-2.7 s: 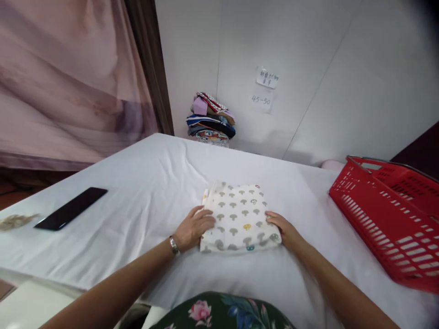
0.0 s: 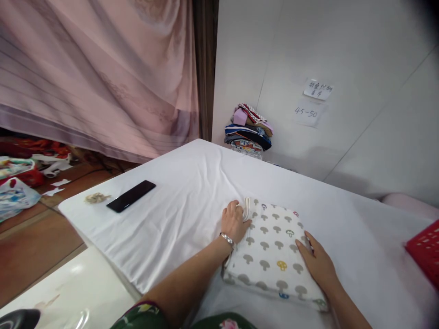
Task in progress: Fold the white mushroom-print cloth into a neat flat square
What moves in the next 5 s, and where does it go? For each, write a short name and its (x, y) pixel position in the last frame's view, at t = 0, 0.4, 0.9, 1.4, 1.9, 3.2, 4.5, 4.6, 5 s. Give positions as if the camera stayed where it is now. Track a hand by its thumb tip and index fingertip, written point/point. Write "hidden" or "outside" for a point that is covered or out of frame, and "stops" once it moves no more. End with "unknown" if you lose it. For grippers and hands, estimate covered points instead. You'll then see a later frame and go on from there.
white mushroom-print cloth: (273, 249) (274, 250) (273, 249) (272, 250) (275, 250) (273, 252) (272, 244) (277, 250) (282, 262)
left hand: (249, 221)/(244, 214) (251, 225)/(252, 212) (241, 218)/(236, 204) (240, 223)/(236, 218) (231, 247)/(229, 235) (242, 215)/(236, 214) (250, 208)/(247, 203) (250, 214)/(251, 207) (247, 238)/(245, 208)
right hand: (299, 242)/(304, 232) (299, 242)/(304, 233) (299, 240)/(304, 232) (295, 229)/(299, 220) (248, 281)/(240, 270) (252, 280)/(242, 272) (305, 219)/(309, 202) (319, 229)/(326, 205) (349, 265)/(361, 225)

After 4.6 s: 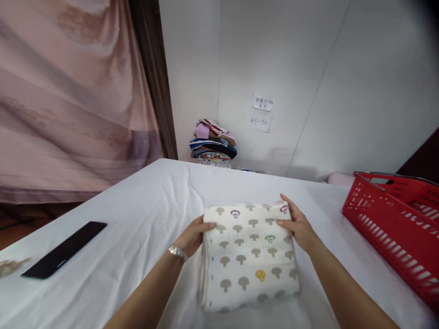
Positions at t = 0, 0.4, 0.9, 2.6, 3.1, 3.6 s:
white mushroom-print cloth: (249, 252) (251, 262) (244, 243) (243, 245) (241, 225) (239, 242)
left hand: (219, 225)/(221, 217) (216, 251)/(212, 221) (222, 221)/(210, 209) (216, 237)/(209, 227) unknown
right hand: (279, 220)/(282, 197) (301, 243)/(304, 207) (267, 230)/(273, 214) (277, 241)/(280, 226) (269, 235)/(274, 218) (277, 263)/(288, 240)

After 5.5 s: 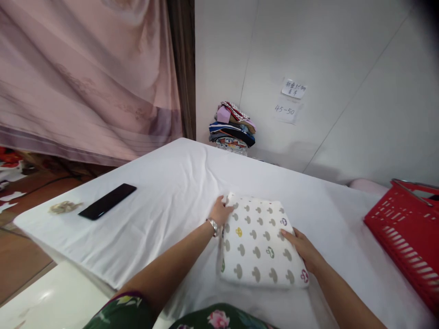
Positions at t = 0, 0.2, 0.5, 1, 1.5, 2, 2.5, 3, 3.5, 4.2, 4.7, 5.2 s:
left hand: (234, 206)/(223, 195) (236, 199)/(223, 193) (234, 200)/(224, 193) (232, 199)/(225, 192) (224, 223)/(223, 225) (232, 276)/(227, 248) (228, 280)/(223, 246) (226, 283)/(222, 245) (221, 299)/(227, 260) (237, 243)/(241, 240) (233, 218)/(222, 208) (240, 213)/(235, 214)
right hand: (282, 230)/(280, 227) (283, 218)/(279, 217) (278, 204)/(274, 204) (278, 208)/(278, 201) (256, 238)/(253, 223) (240, 258)/(238, 236) (236, 235)/(235, 216) (230, 195)/(229, 193) (228, 197)/(232, 202) (236, 218)/(234, 208) (285, 224)/(289, 218) (285, 226)/(276, 232)

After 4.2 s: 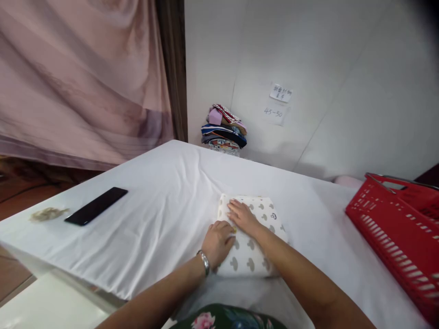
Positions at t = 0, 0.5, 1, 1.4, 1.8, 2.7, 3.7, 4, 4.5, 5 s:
white mushroom-print cloth: (250, 235) (252, 234) (252, 234) (254, 231) (256, 223) (256, 232) (250, 235) stops
left hand: (232, 237)/(235, 234) (228, 215)/(216, 207) (234, 210)/(230, 211) (236, 210)/(229, 206) (240, 204)/(235, 205) (244, 216)/(240, 215) (229, 199)/(222, 202) (223, 199)/(220, 204) stops
right hand: (231, 215)/(228, 205) (276, 217)/(279, 212) (276, 219)/(268, 225) (277, 218)/(272, 215) (276, 212)/(275, 206) (266, 214)/(264, 195) (266, 202)/(266, 206) (265, 199)/(263, 200) (264, 198)/(265, 193) (253, 205)/(255, 195)

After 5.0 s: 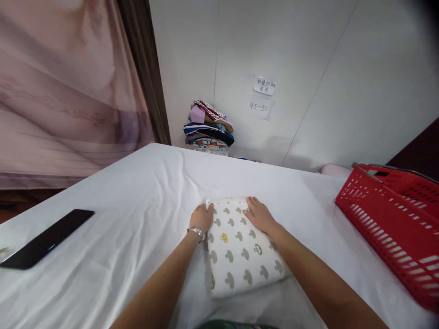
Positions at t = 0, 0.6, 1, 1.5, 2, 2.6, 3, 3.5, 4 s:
left hand: (211, 205)/(209, 211) (213, 205)/(208, 210) (228, 217)/(221, 201) (235, 231)/(231, 214) (236, 231)/(230, 214) (204, 258)/(220, 244) (205, 305)/(231, 271) (217, 300)/(233, 275) (210, 296)/(231, 265)
right hand: (245, 210)/(246, 198) (235, 237)/(236, 219) (230, 278)/(227, 250) (229, 296)/(225, 262) (241, 304)/(231, 276) (291, 256)/(290, 244) (280, 255)/(276, 244) (280, 284)/(270, 263) (285, 270)/(266, 253)

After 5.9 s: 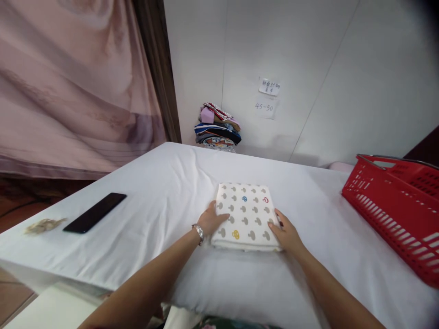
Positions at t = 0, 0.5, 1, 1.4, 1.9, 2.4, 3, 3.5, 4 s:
left hand: (228, 215)/(217, 202) (227, 232)/(226, 217) (232, 240)/(236, 235) (231, 243)/(237, 242) (235, 247)/(239, 243) (238, 234)/(239, 222) (240, 242)/(243, 225) (238, 208)/(233, 196) (240, 200)/(234, 190)
right hand: (271, 223)/(274, 211) (270, 246)/(265, 235) (273, 243)/(265, 237) (275, 247)/(268, 244) (272, 249)/(265, 244) (272, 251)/(266, 250) (245, 204)/(246, 194) (248, 203)/(251, 194) (252, 201)/(256, 193)

